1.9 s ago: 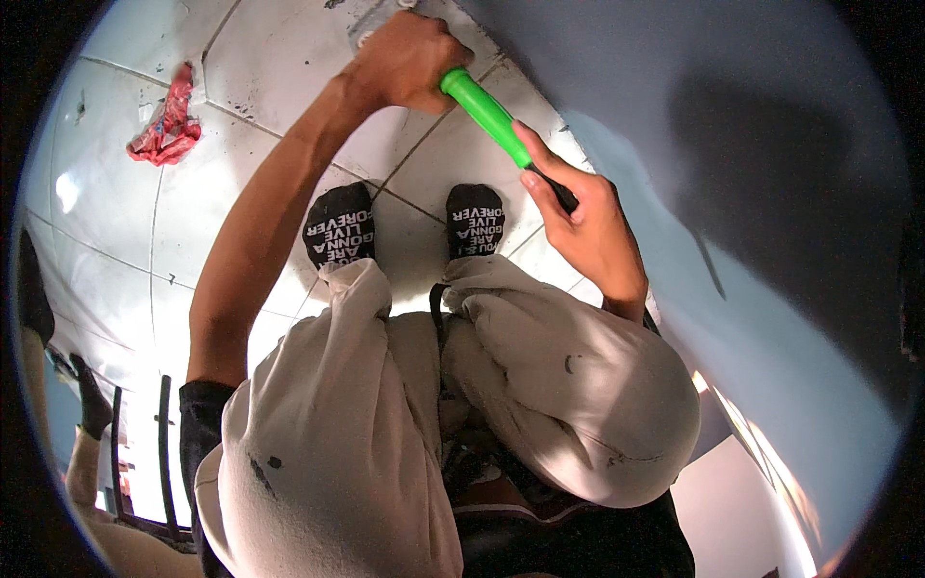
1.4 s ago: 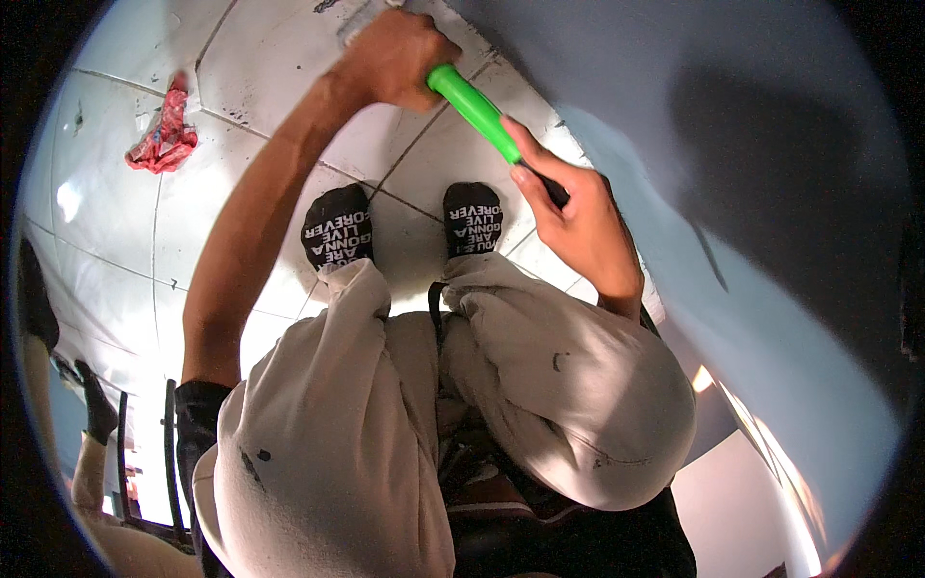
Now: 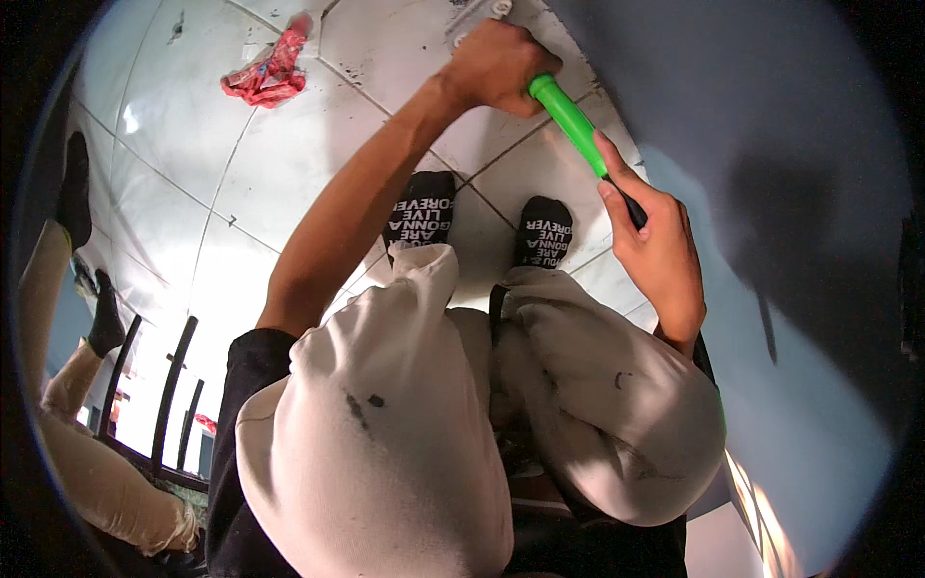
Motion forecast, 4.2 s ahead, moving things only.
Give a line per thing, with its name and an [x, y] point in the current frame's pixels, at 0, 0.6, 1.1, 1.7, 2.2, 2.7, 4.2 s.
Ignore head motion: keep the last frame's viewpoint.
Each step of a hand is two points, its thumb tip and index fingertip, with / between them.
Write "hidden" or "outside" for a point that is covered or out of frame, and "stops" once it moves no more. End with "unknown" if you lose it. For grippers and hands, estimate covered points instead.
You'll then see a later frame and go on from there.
green and black long-handled floor scraper: [604, 175] [621, 220] [595, 173] [577, 204] [547, 158] [550, 137] [601, 231]
left hand: [532, 103]/[532, 82] [559, 141]/[559, 120] [528, 100]/[539, 75] [359, 121]/[355, 101] [353, 239]/[359, 218] [407, 83]/[429, 48] [477, 120]/[528, 92]
right hand: [611, 190]/[605, 146] [622, 234]/[624, 186] [599, 193]/[599, 145] [566, 216]/[569, 211] [545, 171]/[549, 144] [552, 160]/[558, 104] [600, 249]/[612, 200]

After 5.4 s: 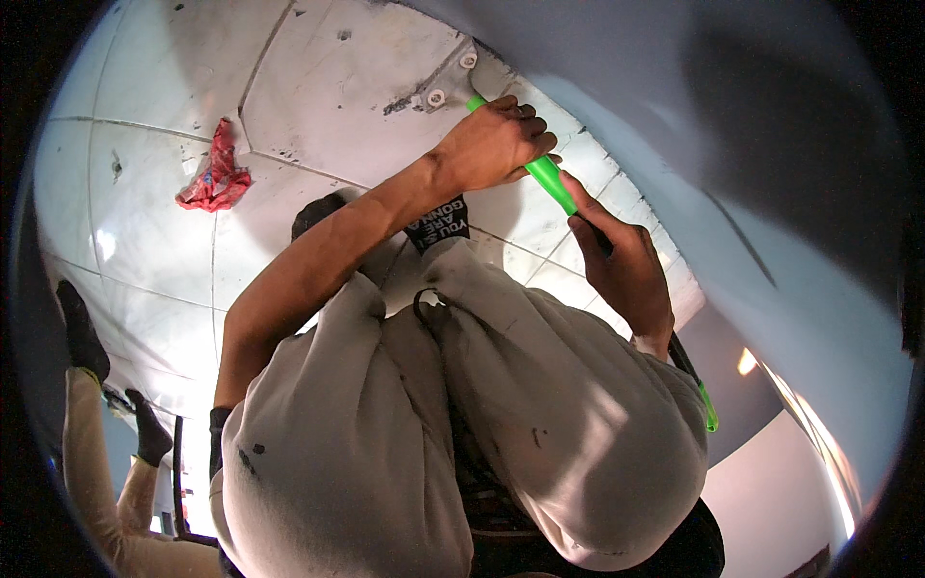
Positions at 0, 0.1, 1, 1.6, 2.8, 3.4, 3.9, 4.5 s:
green and black long-handled floor scraper: [572, 211] [564, 203] [525, 174] [515, 179] [507, 196] [498, 142] [470, 130] [466, 145]
left hand: [534, 163]/[532, 147] [531, 153]/[528, 137] [492, 119]/[480, 104] [488, 123]/[471, 112] [477, 142]/[460, 128] [447, 103]/[453, 80] [424, 90]/[422, 74] [417, 108]/[419, 89]
right hand: [575, 222]/[570, 177] [568, 214]/[561, 166] [524, 182]/[505, 132] [519, 194]/[492, 135] [511, 215]/[486, 153] [492, 161]/[474, 110] [475, 145]/[448, 94] [468, 168]/[442, 117]

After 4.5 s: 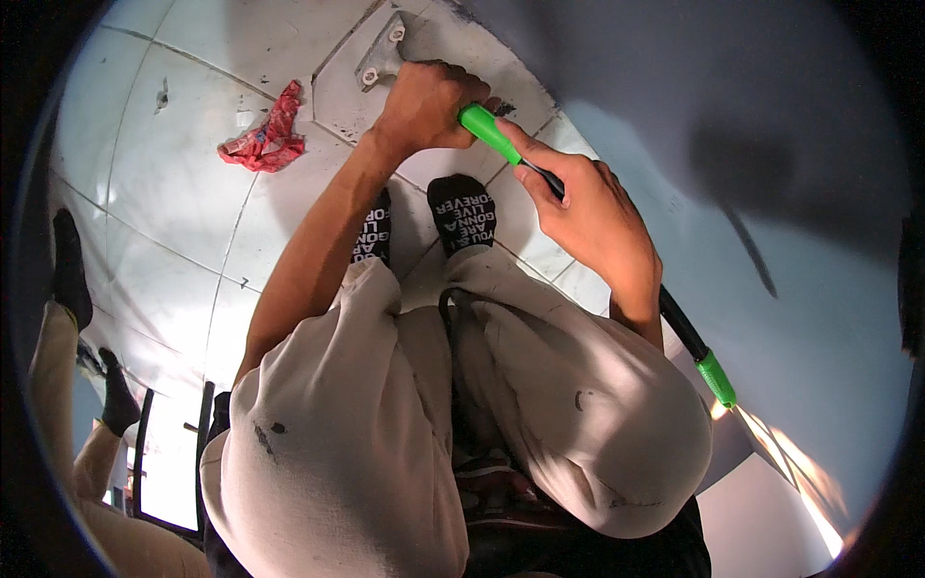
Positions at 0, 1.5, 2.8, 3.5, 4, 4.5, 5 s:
green and black long-handled floor scraper: [519, 159] [583, 196] [576, 196] [569, 177] [563, 171] [557, 168] [568, 170]
left hand: [475, 119]/[480, 103] [551, 146]/[543, 132] [517, 136]/[523, 122] [510, 123]/[510, 109] [505, 117]/[508, 104] [492, 110]/[497, 97] [496, 116]/[502, 101]
right hand: [526, 176]/[510, 129] [587, 206]/[581, 158] [577, 199]/[571, 150] [569, 184]/[561, 141] [565, 181]/[557, 134] stops

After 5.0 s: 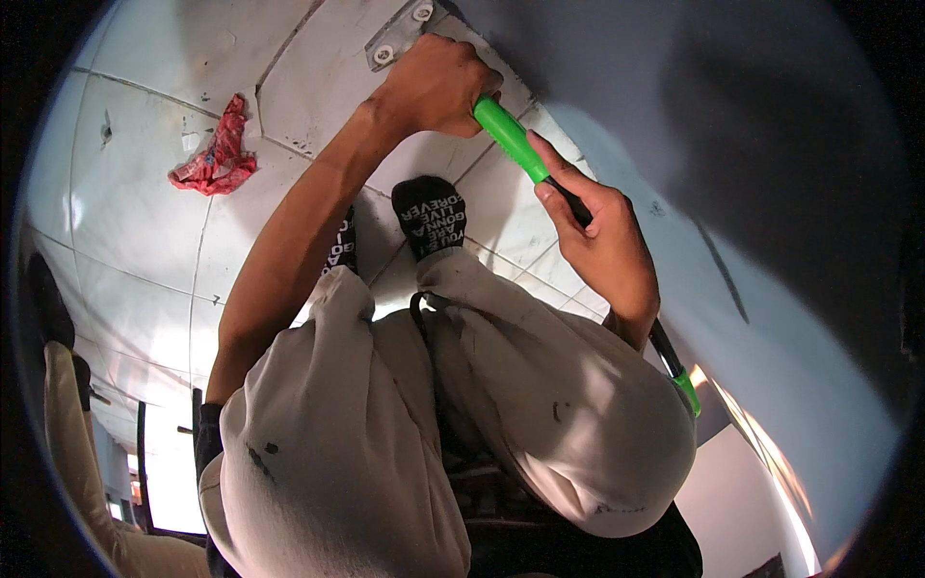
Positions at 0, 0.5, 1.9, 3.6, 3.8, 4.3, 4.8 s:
green and black long-handled floor scraper: [543, 178] [543, 188] [528, 163] [497, 130] [504, 144] [526, 154] [514, 144]
left hand: [466, 112]/[473, 94] [477, 119]/[479, 102] [447, 100]/[451, 77] [423, 75]/[420, 55] [425, 89]/[435, 61] [228, 322]/[206, 287] [238, 437]/[204, 431]
right hand: [538, 190]/[533, 136] [540, 197]/[536, 147] [525, 174]/[514, 125] [501, 149]/[492, 100] [501, 160]/[493, 110] [522, 169]/[513, 118] [522, 152]/[509, 106]

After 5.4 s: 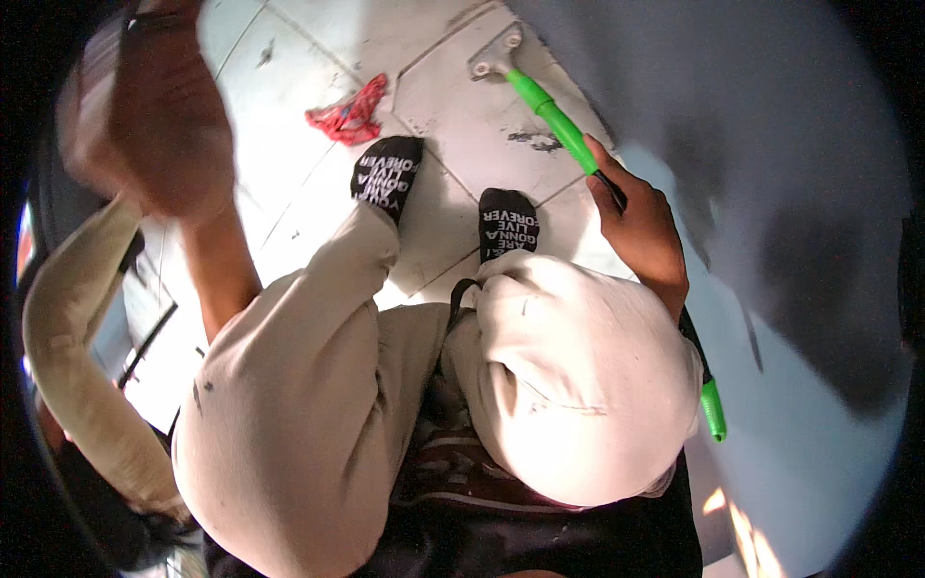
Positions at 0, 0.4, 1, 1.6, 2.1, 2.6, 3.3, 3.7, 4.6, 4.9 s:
green and black long-handled floor scraper: [594, 171] [607, 178] [656, 259] [614, 184] [589, 153] [603, 175] [589, 159] [573, 136] [572, 118] [589, 150]
left hand: [310, 56]/outside [551, 129]/[583, 103] [590, 198]/[607, 177] [575, 123]/[573, 114] [545, 107]/[554, 95] [553, 123]/[564, 110] [541, 109]/[550, 98] [523, 87]/[534, 76] [519, 79]/[529, 66] [536, 102]/[545, 88]
right hand: [600, 178]/[598, 140] [609, 195]/[608, 143] [650, 278]/[661, 213] [651, 276]/[648, 207] [629, 240]/[619, 170] [642, 261]/[632, 195] [626, 252]/[618, 182] [616, 229]/[604, 157] [621, 200]/[606, 132] [635, 238]/[622, 170]

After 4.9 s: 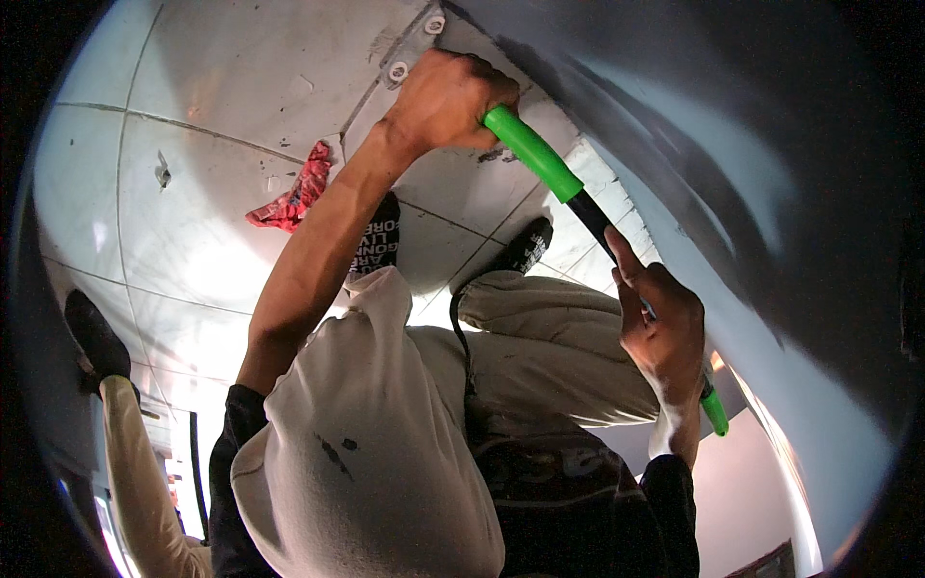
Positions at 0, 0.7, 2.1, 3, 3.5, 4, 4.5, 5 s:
green and black long-handled floor scraper: [574, 194] [566, 193] [559, 183] [527, 159] [542, 168] [543, 171] [538, 171] [517, 147]
left hand: [495, 124]/[502, 106] [482, 126]/[489, 102] [473, 113]/[480, 92] [443, 88]/[451, 68] [453, 96]/[463, 77] [451, 97]/[461, 71] [448, 94]/[452, 74] [421, 79]/[427, 57]
right hand: [626, 277]/[615, 229] [615, 278]/[605, 234] [613, 274]/[602, 223] [584, 253]/[573, 208] [596, 263]/[581, 214] [597, 262]/[585, 212] [591, 264]/[579, 210] [576, 248]/[564, 197]

